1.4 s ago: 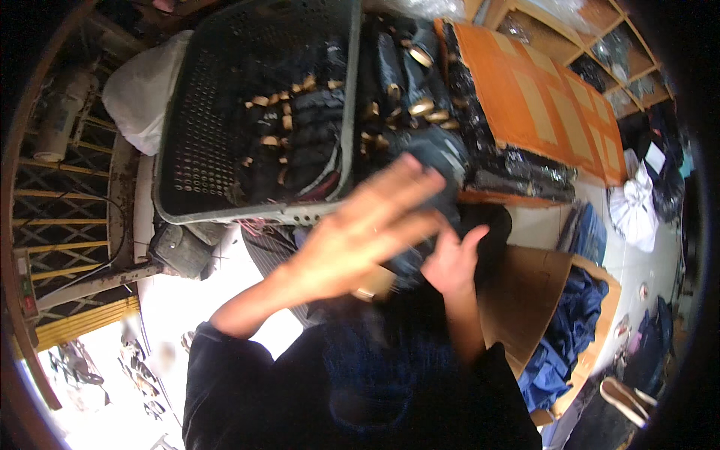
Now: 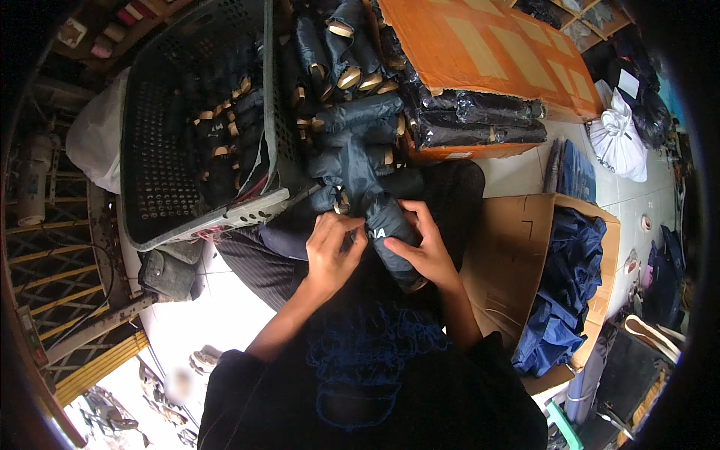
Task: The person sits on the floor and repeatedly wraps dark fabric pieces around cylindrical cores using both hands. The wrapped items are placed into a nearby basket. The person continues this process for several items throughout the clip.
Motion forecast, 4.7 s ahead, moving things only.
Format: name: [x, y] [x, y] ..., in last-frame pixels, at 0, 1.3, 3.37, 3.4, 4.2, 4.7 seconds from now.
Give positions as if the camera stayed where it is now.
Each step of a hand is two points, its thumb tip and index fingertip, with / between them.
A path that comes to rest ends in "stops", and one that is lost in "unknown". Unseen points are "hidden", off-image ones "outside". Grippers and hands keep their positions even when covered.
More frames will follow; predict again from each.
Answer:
folded dark teal umbrella with wooden handle: [394, 242] [398, 247] [404, 223] [404, 224] [374, 229] [370, 227]
dark teal fabric umbrella sleeve: [359, 174] [372, 170] [354, 160] [358, 161] [331, 154] [330, 157]
left hand: [359, 230]/[360, 224] [348, 211]/[346, 204] [390, 225]/[388, 224] [391, 226]/[390, 225] [350, 193]/[361, 188] [327, 203]/[337, 184]
right hand: [387, 240]/[397, 204] [404, 241]/[402, 214] [395, 235]/[400, 200] [395, 234]/[401, 200] [363, 239]/[386, 195] [359, 244]/[381, 205]

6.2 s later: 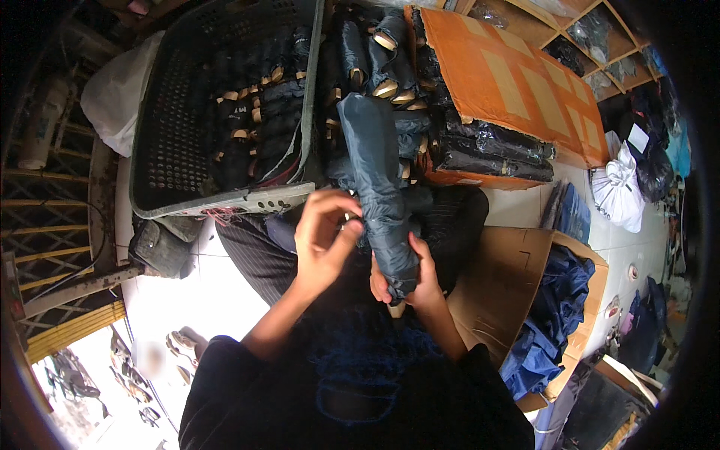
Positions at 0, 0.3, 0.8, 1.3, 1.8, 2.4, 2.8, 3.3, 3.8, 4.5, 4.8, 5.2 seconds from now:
folded dark teal umbrella with wooden handle: [390, 247] [382, 249] [386, 259] [389, 256] [382, 254] [384, 253] [388, 253] [373, 231] [375, 211] [365, 209] [372, 195] [370, 193]
dark teal fabric umbrella sleeve: [372, 160] [365, 170] [372, 176] [372, 170] [368, 170] [366, 171] [367, 175] [349, 168] [352, 169] [348, 174] [364, 172] [364, 177]
left hand: [359, 226]/[352, 199] [365, 240]/[363, 227] [366, 230]/[364, 221] [368, 235]/[368, 226] [365, 230]/[365, 224] [359, 226]/[360, 214] [368, 235]/[369, 226] [365, 190]/[372, 174] [386, 196]/[384, 189] [379, 186]/[354, 167] [402, 214]/[381, 189] [401, 223]/[391, 207]
right hand: [406, 239]/[372, 253] [392, 237]/[382, 218] [396, 230]/[368, 245] [388, 237]/[376, 224] [377, 230]/[374, 223] [390, 229]/[371, 226] [387, 232]/[375, 234] [366, 246]/[379, 213] [368, 250]/[394, 232] [366, 259]/[394, 218] [371, 260]/[385, 227] [375, 245]/[396, 208]

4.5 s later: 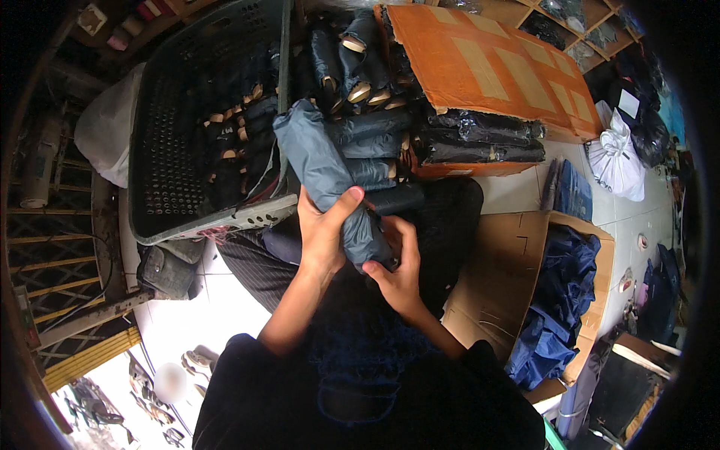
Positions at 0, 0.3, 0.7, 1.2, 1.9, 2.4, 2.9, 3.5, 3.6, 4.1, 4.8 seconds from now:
folded dark teal umbrella with wooden handle: [349, 214] [355, 199] [352, 198] [353, 191] [362, 178] [400, 197] stops
dark teal fabric umbrella sleeve: [328, 182] [344, 178] [344, 183] [351, 185] [360, 177] [398, 197] stops
crumpled navy blue fabric: [557, 304] [557, 304] [557, 304] [557, 304] [557, 304] [557, 304] [528, 291] [530, 293] [531, 295] [527, 295] [540, 302]
left hand: [357, 190]/[334, 174] [386, 215]/[363, 192] [384, 224]/[374, 209] [388, 225]/[370, 210] [362, 206]/[360, 175] [375, 200]/[379, 178] [518, 299]/[541, 293] [492, 309]/[491, 294] [506, 314]/[507, 299] [479, 310]/[476, 301] [566, 299]/[576, 283]
right hand: [356, 263]/[380, 220] [362, 263]/[374, 229] [364, 249]/[381, 210] [373, 241]/[385, 206] [398, 197]/[387, 167] [531, 291]/[551, 271] [520, 293]/[533, 279] [502, 306]/[509, 288] [487, 313]/[495, 289] [538, 312]/[533, 313] [581, 315]/[583, 295]

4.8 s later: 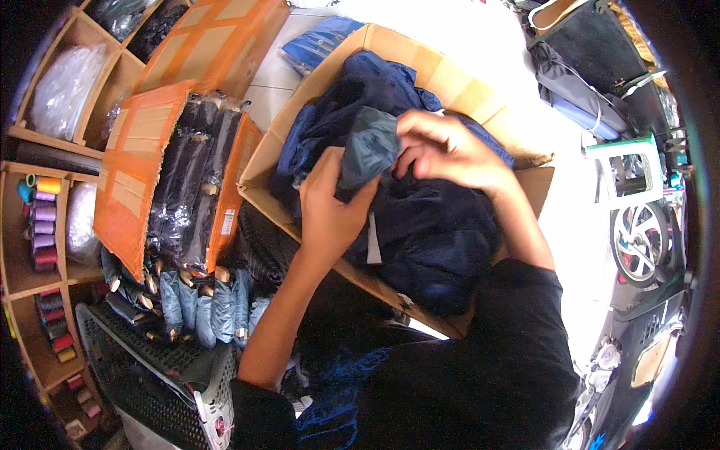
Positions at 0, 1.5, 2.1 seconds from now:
gray-green fabric bundle: [369, 148] [399, 194] [506, 199]
left hand: [378, 172]/[361, 146] [374, 245]/[382, 198] [311, 307]/[310, 286]
right hand: [410, 158]/[388, 134] [435, 195]/[423, 188] [516, 201]/[516, 196]

